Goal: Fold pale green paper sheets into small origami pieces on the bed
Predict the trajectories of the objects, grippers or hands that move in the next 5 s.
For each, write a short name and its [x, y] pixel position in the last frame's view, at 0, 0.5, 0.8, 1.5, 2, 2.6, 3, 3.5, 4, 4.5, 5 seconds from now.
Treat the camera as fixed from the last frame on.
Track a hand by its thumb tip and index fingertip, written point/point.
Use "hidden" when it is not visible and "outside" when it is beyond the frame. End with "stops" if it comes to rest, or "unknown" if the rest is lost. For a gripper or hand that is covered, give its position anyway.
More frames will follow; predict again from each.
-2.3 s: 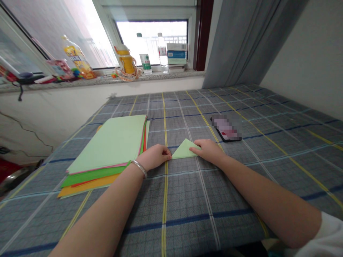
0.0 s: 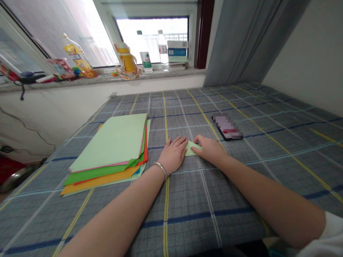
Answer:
pale green folded origami paper: [190, 148] [191, 148] [192, 149] [191, 148] [192, 148] [189, 149] [189, 148] [189, 148] [189, 144] [189, 141] [186, 137]
left hand: [186, 149]/[189, 142] [192, 150]/[190, 140] [192, 150]/[190, 140] [193, 151]/[190, 140] [192, 153]/[190, 140] [176, 155]/[181, 141] [174, 156]/[186, 147] [186, 155]/[191, 151] [188, 146]/[187, 147] [184, 144]/[185, 144] [178, 140]/[177, 140]
right hand: [193, 148]/[196, 144] [198, 150]/[201, 147] [203, 150]/[208, 153] [192, 153]/[207, 154] [204, 155]/[212, 152] [208, 155]/[213, 151] [205, 153]/[199, 146] [197, 153]/[192, 153] [193, 146]/[192, 148] [197, 142]/[195, 144] [203, 139]/[202, 141]

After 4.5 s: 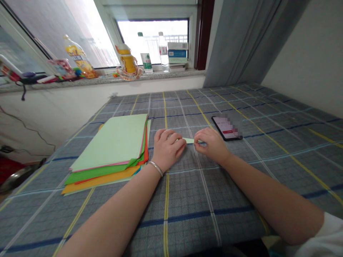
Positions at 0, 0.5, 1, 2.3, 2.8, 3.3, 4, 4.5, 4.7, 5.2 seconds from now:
pale green folded origami paper: [189, 141] [187, 137] [188, 141] [191, 138] [188, 133] [179, 136] [184, 139] [185, 140] stops
left hand: [185, 144]/[185, 144] [179, 140]/[177, 140] [186, 145]/[186, 146] [180, 142]/[177, 144] [171, 136]/[171, 137] [174, 134]/[167, 124] [186, 143]/[178, 123] [189, 144]/[181, 123] stops
right hand: [197, 142]/[195, 144] [203, 139]/[202, 141] [190, 146]/[192, 147] [205, 139]/[203, 141] [211, 136]/[210, 137] [194, 148]/[195, 147] [190, 149]/[185, 140] [189, 149]/[186, 139] [190, 149]/[187, 141] [190, 149]/[188, 142]

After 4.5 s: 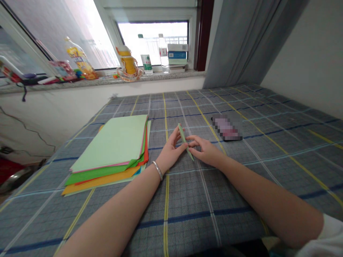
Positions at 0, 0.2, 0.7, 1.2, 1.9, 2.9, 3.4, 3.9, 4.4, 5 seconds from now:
pale green folded origami paper: [185, 141] [186, 141] [186, 142] [188, 140] [187, 149] [189, 151] [188, 152] [189, 152] [190, 151] [189, 148]
left hand: [189, 145]/[180, 124] [189, 145]/[182, 124] [189, 146]/[182, 125] [189, 145]/[180, 125] [179, 152]/[184, 129] [179, 154]/[190, 147] [185, 156]/[189, 143] [186, 153]/[190, 143] [188, 155]/[188, 143] [190, 155]/[182, 154]
right hand: [189, 150]/[185, 140] [189, 150]/[186, 141] [190, 150]/[188, 143] [194, 148]/[189, 137] [195, 143]/[185, 138] [196, 143]/[188, 142] [193, 148]/[185, 141] [190, 152]/[186, 141] [188, 161]/[186, 141] [187, 158]/[196, 151]

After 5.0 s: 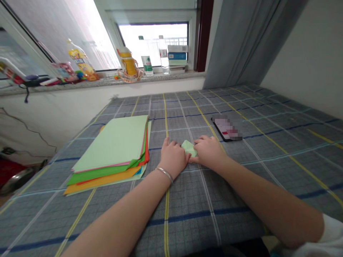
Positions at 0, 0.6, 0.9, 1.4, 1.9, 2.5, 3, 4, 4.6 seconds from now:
pale green folded origami paper: [189, 148] [189, 149] [188, 149] [188, 144] [188, 139] stops
left hand: [190, 155]/[183, 154] [188, 155]/[180, 153] [185, 151]/[181, 148] [189, 145]/[188, 146] [188, 146]/[186, 149] [186, 143]/[187, 147] [179, 137]/[181, 140] [186, 143]/[187, 145] [183, 142]/[183, 142]
right hand: [187, 157]/[196, 151] [188, 158]/[199, 149] [190, 156]/[194, 144] [187, 149]/[187, 146] [187, 148]/[186, 144] [190, 150]/[187, 145] [190, 148]/[190, 147] [192, 145]/[191, 146] [195, 142]/[195, 138]

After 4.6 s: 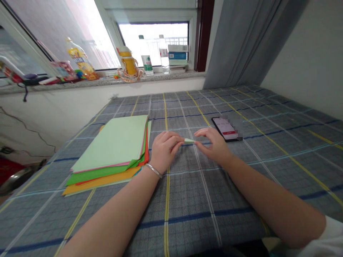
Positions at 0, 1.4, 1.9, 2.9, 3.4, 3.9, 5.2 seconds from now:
pale green folded origami paper: [189, 141] [190, 147] [189, 153] [190, 152] [189, 143] [192, 143] [192, 145]
left hand: [183, 142]/[183, 142] [183, 139]/[184, 141] [180, 140]/[180, 142] [180, 157]/[177, 155] [172, 145]/[173, 146] [180, 149]/[185, 146] [182, 148]/[180, 149]
right hand: [196, 143]/[195, 139] [197, 139]/[196, 140] [198, 136]/[198, 134] [200, 160]/[204, 151] [205, 145]/[207, 144] [197, 147]/[195, 144] [199, 142]/[199, 136]

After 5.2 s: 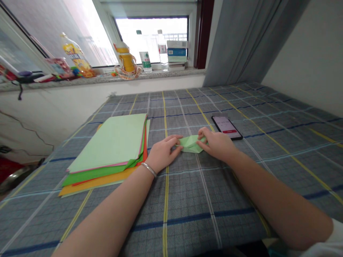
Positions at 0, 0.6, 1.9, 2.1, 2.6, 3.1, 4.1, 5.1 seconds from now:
pale green folded origami paper: [191, 144] [190, 146] [187, 149] [186, 149] [186, 149] [186, 150] [187, 150] [191, 150]
left hand: [182, 148]/[180, 148] [173, 140]/[173, 144] [179, 152]/[175, 146] [178, 155]/[175, 148] [177, 151]/[176, 148] [182, 150]/[181, 139] [166, 146]/[163, 145] [184, 159]/[179, 147]
right hand: [198, 142]/[199, 135] [202, 139]/[204, 141] [195, 145]/[199, 144] [196, 145]/[199, 144] [193, 146]/[197, 144] [189, 151]/[187, 138] [207, 142]/[206, 141] [203, 134]/[200, 139]

